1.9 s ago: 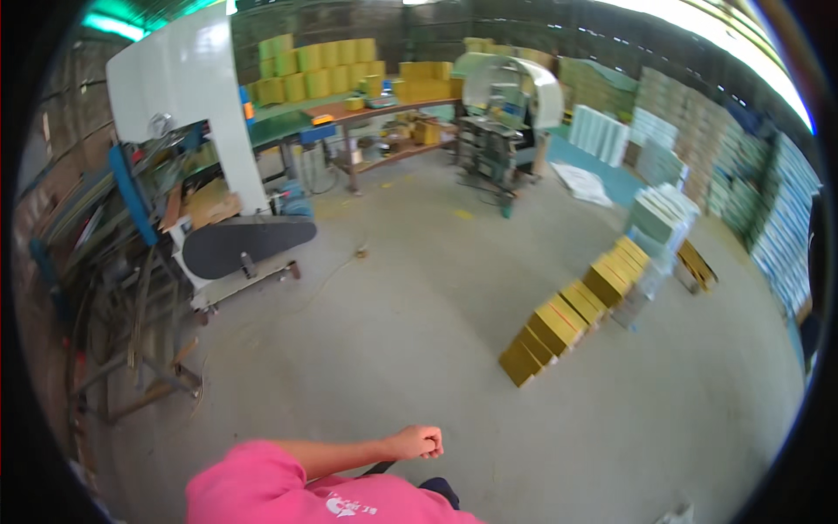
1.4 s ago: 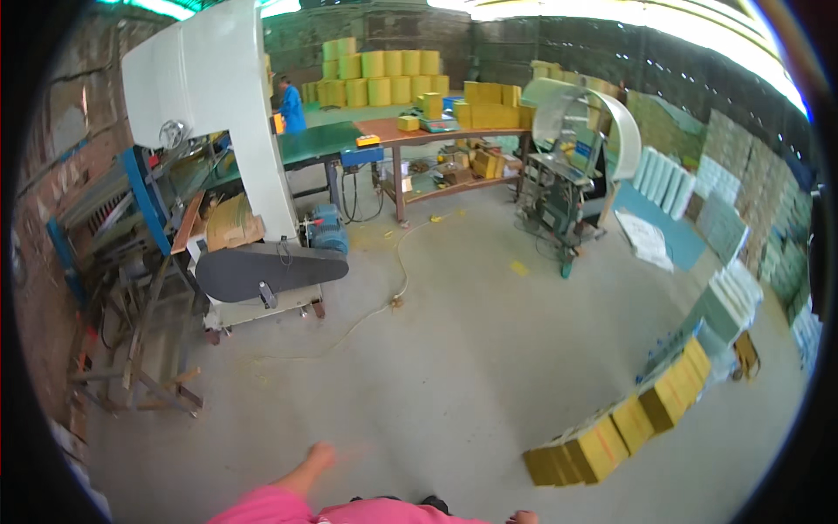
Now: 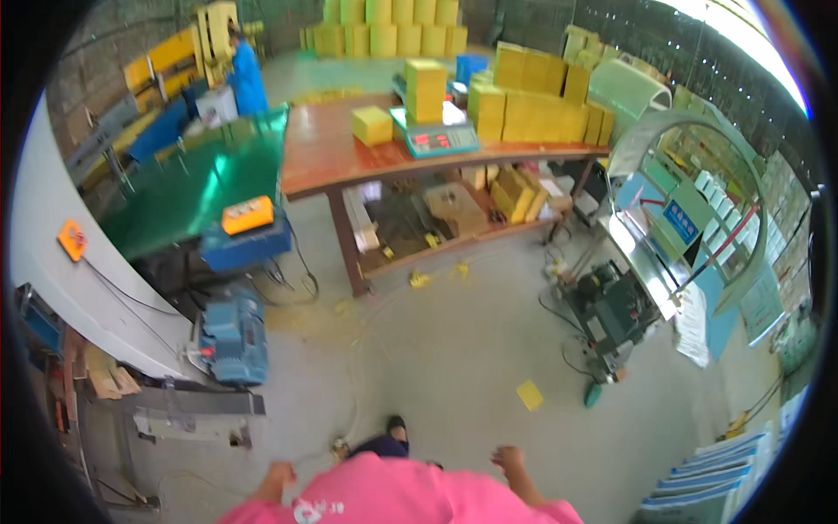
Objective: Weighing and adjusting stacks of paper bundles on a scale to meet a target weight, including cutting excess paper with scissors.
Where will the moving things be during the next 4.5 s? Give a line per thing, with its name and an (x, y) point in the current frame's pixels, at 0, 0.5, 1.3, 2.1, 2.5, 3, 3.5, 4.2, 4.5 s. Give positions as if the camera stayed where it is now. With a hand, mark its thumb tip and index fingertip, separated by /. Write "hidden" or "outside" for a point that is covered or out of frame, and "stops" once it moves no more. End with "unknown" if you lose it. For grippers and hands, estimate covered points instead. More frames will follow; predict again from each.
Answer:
tall yellow paper stack: (426, 92) (426, 92) (426, 92) (426, 98) (426, 105) (470, 118) (565, 128) (585, 133) (582, 133)
left hand: (300, 464)/(302, 471) (361, 213)/(367, 222) (410, 52)/(401, 64) (424, 73)/(423, 86) (414, 78)/(413, 90) (467, 83)/(462, 97) (571, 105)/(568, 113) (589, 119)/(589, 106) (588, 129)/(598, 120)
right hand: (493, 446)/(491, 446) (498, 373)/(497, 377) (459, 97)/(453, 101) (454, 104)/(448, 109) (457, 137)/(449, 143) (496, 141)/(486, 140) (576, 153)/(569, 152) (587, 156)/(582, 158) (582, 157)/(577, 161)

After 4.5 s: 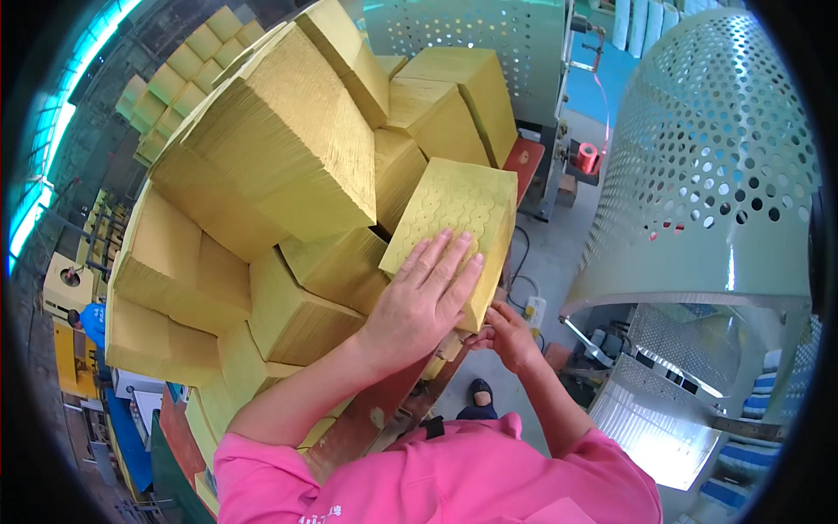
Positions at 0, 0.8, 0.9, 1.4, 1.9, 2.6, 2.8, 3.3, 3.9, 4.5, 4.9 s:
tall yellow paper stack: (452, 236) (452, 217) (453, 213) (456, 218) (435, 264) stops
left hand: (462, 313)/(479, 257) (438, 288)/(464, 237) (443, 278)/(468, 222) (456, 287)/(479, 224) (352, 434)/(326, 404) outside outside (214, 492)/(205, 486) (145, 382)/(162, 376) (141, 328)/(155, 324) (145, 326)/(156, 320)
right hand: (489, 309)/(480, 300) (477, 299)/(478, 287) (480, 293)/(480, 280) (502, 292)/(501, 278) (430, 428)/(425, 426) outside outside (222, 505)/(221, 501) (156, 335)/(167, 319) (150, 334)/(156, 324) (155, 333)/(155, 322)

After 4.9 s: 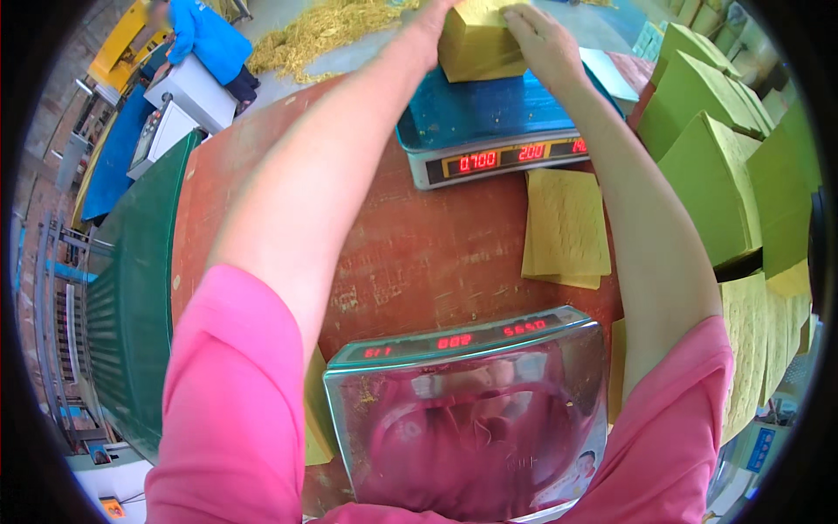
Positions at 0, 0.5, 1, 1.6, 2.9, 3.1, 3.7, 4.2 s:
yellow paper bundle: (482, 39) (411, 22) outside hidden outside outside (466, 467) (451, 483)
yellow paper bundle: (317, 413) (317, 413) (317, 413) (317, 413) (317, 413) (317, 413) (317, 413) (285, 396)
left hand: outside/(466, 10) (323, 19)/(362, 14) (145, 503)/(189, 447) unknown
right hand: (508, 19)/(507, 10) (592, 49)/(575, 49) (406, 505)/(391, 457) outside outside outside/(451, 521) (559, 409)/(536, 386) (565, 512)/(548, 511)

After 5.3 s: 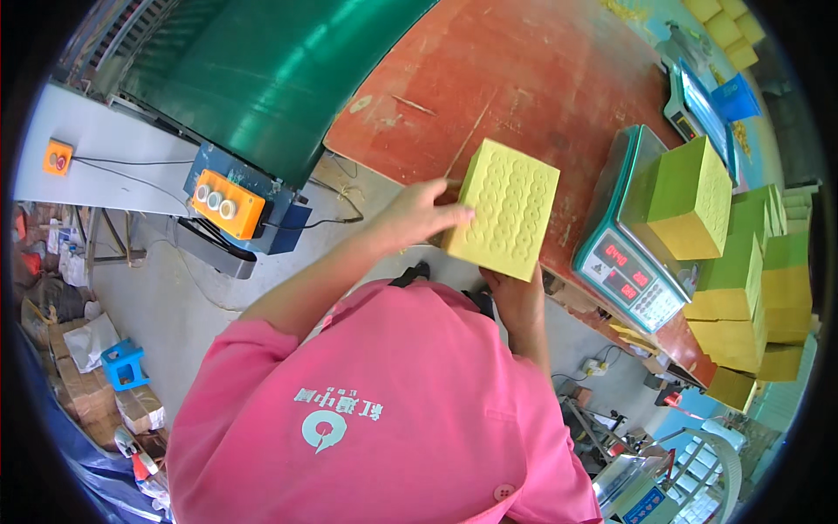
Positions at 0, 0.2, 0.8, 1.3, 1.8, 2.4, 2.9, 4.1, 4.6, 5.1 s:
yellow paper bundle: (689, 199) (689, 199) (689, 199) (689, 199) (689, 199) (689, 199) (689, 199) (689, 199) (689, 199) (668, 223)
yellow paper bundle: (504, 210) (510, 224) (520, 213) (757, 196) (741, 197) (736, 200) (717, 184) (712, 197) (712, 197) (682, 144)
left hand: (472, 212)/(465, 196) (471, 228)/(457, 202) (503, 230)/(503, 179) (763, 177)/(738, 169) (748, 178)/(724, 173) (747, 181)/(722, 181) (711, 144)/(703, 151) (520, 100)/(516, 122) (632, 112)/(627, 134) (673, 136)/(665, 117)
right hand: (529, 253)/(513, 235) (521, 268)/(511, 248) (576, 280)/(565, 245) (776, 237)/(751, 222) (760, 237)/(733, 221) (752, 240)/(727, 227) (748, 239)/(726, 211) (584, 374)/(578, 355) (666, 346)/(663, 321) (717, 200)/(708, 180)

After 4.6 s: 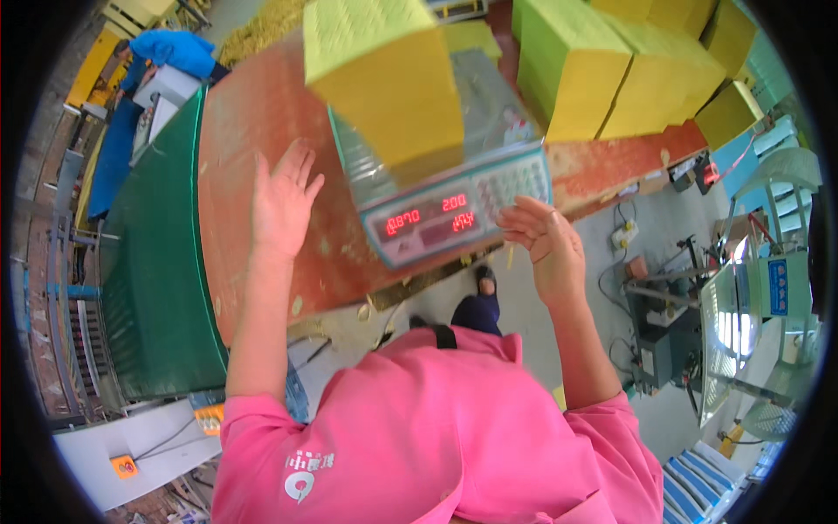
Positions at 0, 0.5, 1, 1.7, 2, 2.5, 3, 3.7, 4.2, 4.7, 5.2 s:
yellow paper bundle: (380, 55) (351, 63) (357, 64) (373, 61) stops
thin bunch of yellow paper sheets: (474, 38) (474, 38) (474, 38) (474, 38) (474, 38) (465, 32) (440, 39) (353, 179) (300, 295) (309, 311) (253, 281)
left hand: (260, 153)/(304, 143) (321, 91)/(317, 81) (349, 88)/(338, 73) (347, 38)/(348, 21) (419, 43)/(431, 28) (474, 61)/(485, 53) (407, 92)/(420, 87) (317, 149)/(315, 144) (305, 320)/(285, 297) (311, 342)/(312, 334) (263, 281)/(247, 262)
right hand: (550, 213)/(521, 198) (428, 47)/(415, 43) (434, 51)/(422, 43) (565, 172)/(568, 157) (572, 172)/(578, 159) (563, 172)/(572, 157) (562, 171)/(571, 156) (562, 169)/(568, 154) (578, 189)/(574, 175) (347, 315)/(342, 313) (311, 258)/(297, 241)

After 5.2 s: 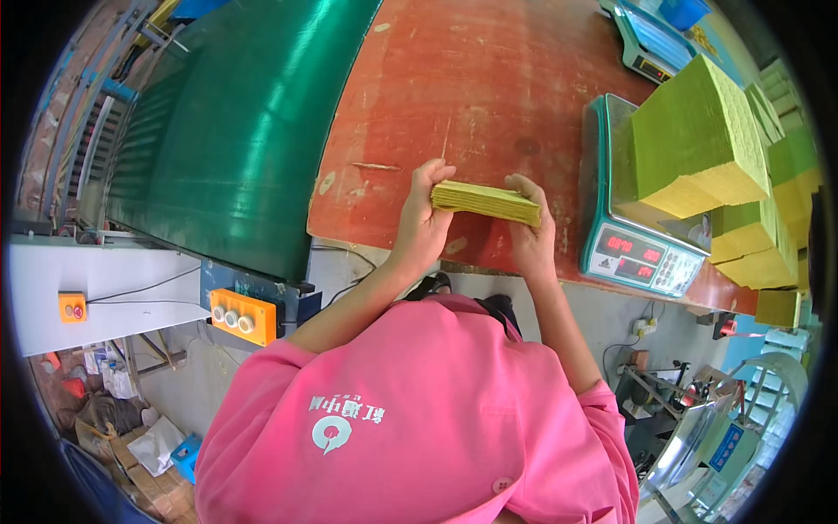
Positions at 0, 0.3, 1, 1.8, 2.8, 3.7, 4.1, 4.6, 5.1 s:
thin bunch of yellow paper sheets: (486, 202) (488, 179) (506, 187) (784, 147) (768, 148) (773, 162) (760, 152) (741, 141) (719, 129)
left hand: (451, 197)/(444, 164) (455, 181)/(455, 158) (442, 191)/(455, 166) (703, 62)/(684, 55) (689, 79)/(674, 76) (687, 60)/(669, 49) (642, 31)/(633, 46) (595, 40)/(593, 62) (683, 59)/(672, 63)
right hand: (513, 210)/(512, 183) (508, 196)/(510, 167) (524, 205)/(526, 180) (755, 93)/(744, 95) (741, 110)/(728, 90) (754, 147)/(748, 116) (756, 202)/(755, 176) (738, 237)/(734, 219) (732, 227)/(726, 209)

